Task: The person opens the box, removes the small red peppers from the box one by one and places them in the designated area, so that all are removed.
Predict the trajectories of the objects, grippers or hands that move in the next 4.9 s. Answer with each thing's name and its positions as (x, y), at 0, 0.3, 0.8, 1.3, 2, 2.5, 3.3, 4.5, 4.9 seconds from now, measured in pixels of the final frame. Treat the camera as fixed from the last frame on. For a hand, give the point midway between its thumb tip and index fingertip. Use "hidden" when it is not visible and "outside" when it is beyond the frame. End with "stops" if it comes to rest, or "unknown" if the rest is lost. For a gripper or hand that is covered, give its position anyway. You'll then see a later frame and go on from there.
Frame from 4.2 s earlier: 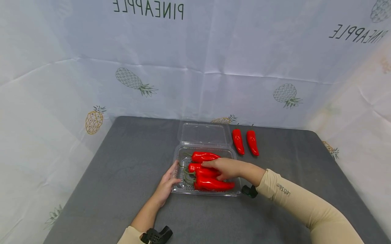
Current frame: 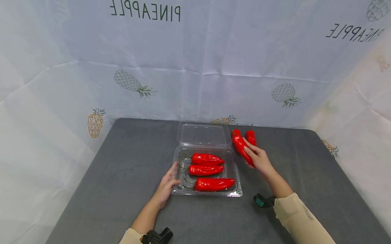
red pepper: (243, 149) (255, 146) (271, 143) (273, 142) (269, 140) (266, 141) stops
right hand: (246, 144) (261, 141) (276, 138) (279, 137) (275, 135) (270, 137) (271, 138) (267, 135) (254, 140)

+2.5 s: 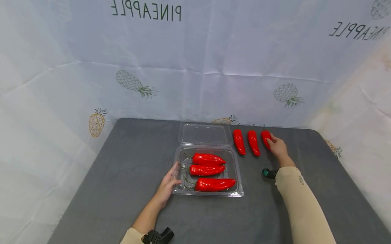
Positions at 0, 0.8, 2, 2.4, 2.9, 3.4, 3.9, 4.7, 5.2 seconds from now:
right hand: (272, 137) (273, 138) (268, 135) (255, 140) (240, 149) (226, 165) (217, 182) (211, 187) (208, 186)

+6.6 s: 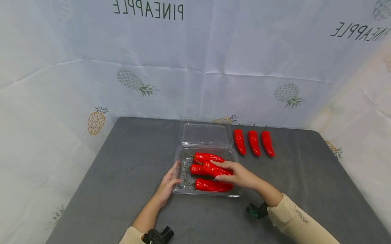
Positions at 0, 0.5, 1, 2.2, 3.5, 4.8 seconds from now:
red pepper: (219, 172) (224, 168) (234, 161) (271, 151) (284, 140) (281, 143)
right hand: (214, 172) (222, 165) (236, 157) (276, 145) (290, 137) (289, 143)

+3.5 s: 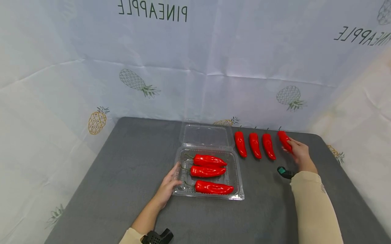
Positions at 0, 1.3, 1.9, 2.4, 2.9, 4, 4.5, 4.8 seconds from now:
right hand: (291, 140) (290, 146) (296, 139) (281, 140) (269, 145) (243, 160) (225, 171) (216, 182)

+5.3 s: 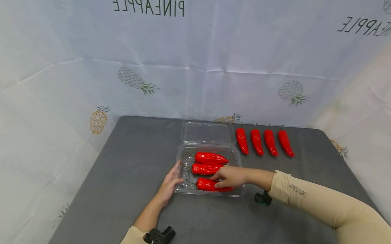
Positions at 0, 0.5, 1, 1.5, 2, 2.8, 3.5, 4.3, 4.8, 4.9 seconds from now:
red pepper: (215, 186) (210, 186) (208, 186) (210, 186) (211, 184) (232, 180) (251, 175) (259, 172) (256, 175) (256, 175)
right hand: (213, 188) (207, 187) (204, 184) (205, 183) (206, 182) (231, 175) (252, 168) (263, 168) (262, 172) (262, 172)

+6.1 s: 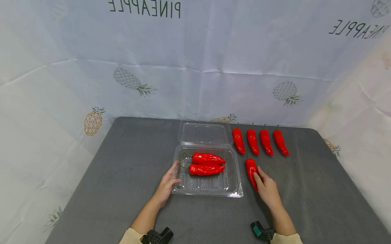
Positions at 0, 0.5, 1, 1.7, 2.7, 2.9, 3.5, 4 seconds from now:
right hand: (259, 171) (255, 161) (238, 157) (214, 168) (201, 176) stops

